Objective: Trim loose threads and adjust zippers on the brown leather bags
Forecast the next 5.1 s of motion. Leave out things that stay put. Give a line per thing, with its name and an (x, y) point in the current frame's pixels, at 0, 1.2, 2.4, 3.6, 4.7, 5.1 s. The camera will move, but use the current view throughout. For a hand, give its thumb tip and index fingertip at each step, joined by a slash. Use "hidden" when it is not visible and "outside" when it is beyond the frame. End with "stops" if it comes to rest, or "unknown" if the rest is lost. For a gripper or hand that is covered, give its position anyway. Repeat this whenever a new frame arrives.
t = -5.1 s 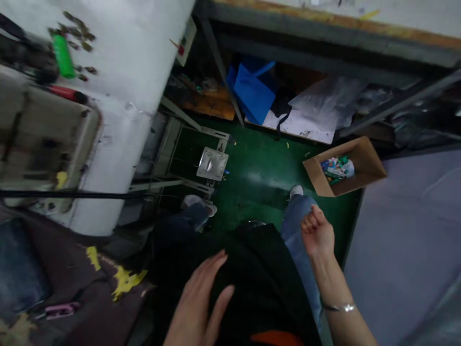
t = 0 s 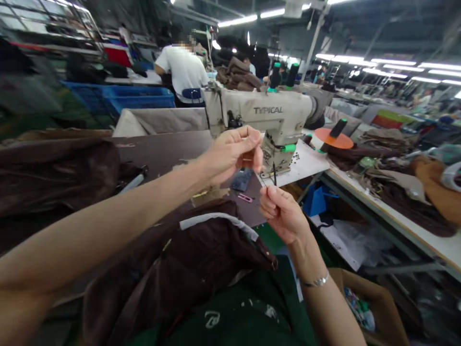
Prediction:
brown leather bag: (176, 274) (176, 274) (176, 274) (168, 207) (159, 211) (162, 203)
hand sewing needle with thread: (261, 180) (157, 151) hidden (161, 159) (149, 215) (178, 206)
left hand: (266, 136)/(261, 146) (160, 152)/(158, 153) (193, 232)/(195, 228) (161, 150)/(159, 151) (148, 224)/(151, 222) (170, 208)/(174, 212)
right hand: (269, 188)/(262, 192) (263, 194)/(257, 194) (256, 252)/(256, 233) (226, 205)/(225, 203) (203, 188)/(200, 190) (211, 196)/(207, 195)

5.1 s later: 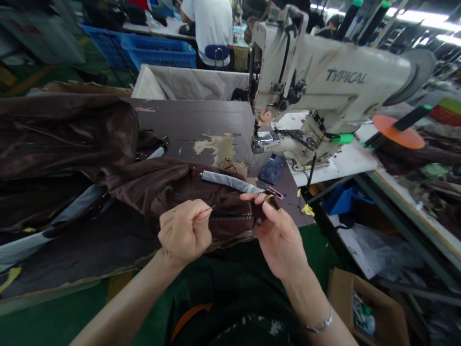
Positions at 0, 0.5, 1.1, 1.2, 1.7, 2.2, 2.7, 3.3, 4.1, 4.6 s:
brown leather bag: (191, 197) (192, 200) (222, 192) (225, 197) (201, 208) (196, 211) (195, 211) (190, 214) stops
hand sewing needle with thread: (213, 208) (212, 210) (283, 204) (265, 196) (222, 199) (201, 216) (204, 209) (198, 239) (202, 244) (202, 242)
left hand: (204, 210)/(207, 214) (206, 216)/(209, 214) (264, 200)/(263, 204) (256, 198)/(256, 203) (218, 200)/(218, 202) (195, 219)/(198, 219) (195, 214)/(200, 213) (192, 261)/(196, 245) (197, 264)/(201, 251) (200, 261)/(198, 264)
right hand: (265, 207)/(259, 204) (236, 232)/(249, 215) (280, 224)/(289, 209) (273, 217)/(279, 209) (233, 221)/(246, 218) (224, 225)/(235, 222) (220, 231)/(232, 219) (213, 234)/(227, 222) (208, 240)/(224, 222) (207, 242)/(222, 225)

